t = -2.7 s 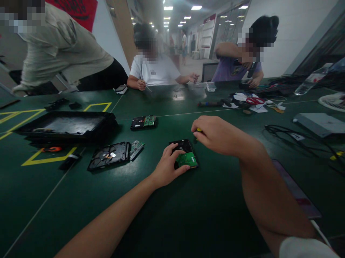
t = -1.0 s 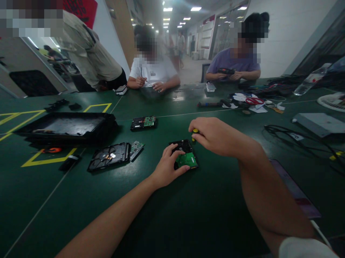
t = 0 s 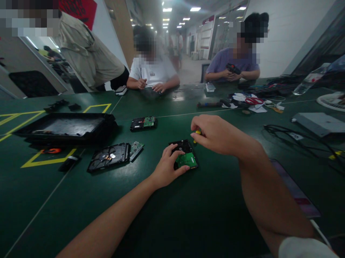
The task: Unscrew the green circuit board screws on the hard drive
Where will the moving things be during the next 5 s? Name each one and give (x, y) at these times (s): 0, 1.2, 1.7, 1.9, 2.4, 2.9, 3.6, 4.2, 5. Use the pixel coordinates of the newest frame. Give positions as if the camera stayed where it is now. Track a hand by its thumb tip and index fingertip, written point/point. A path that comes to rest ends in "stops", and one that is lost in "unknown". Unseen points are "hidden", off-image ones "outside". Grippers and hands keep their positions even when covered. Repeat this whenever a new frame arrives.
right hand: (195, 134)/(195, 134) (198, 133)/(190, 133) (193, 134)/(192, 136) (191, 135)/(187, 137) (191, 135)/(190, 135) (194, 133)/(185, 134) (192, 134)/(188, 136) stops

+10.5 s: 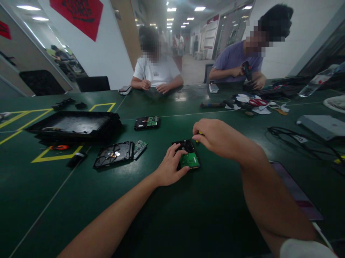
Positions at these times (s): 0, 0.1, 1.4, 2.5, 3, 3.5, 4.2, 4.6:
right hand: (197, 135)/(196, 136) (199, 135)/(195, 136) (201, 137)/(200, 137) (196, 136)/(196, 137) (199, 137)/(198, 136) (204, 136)/(195, 136) (199, 136)/(195, 136) (200, 136)/(199, 137)

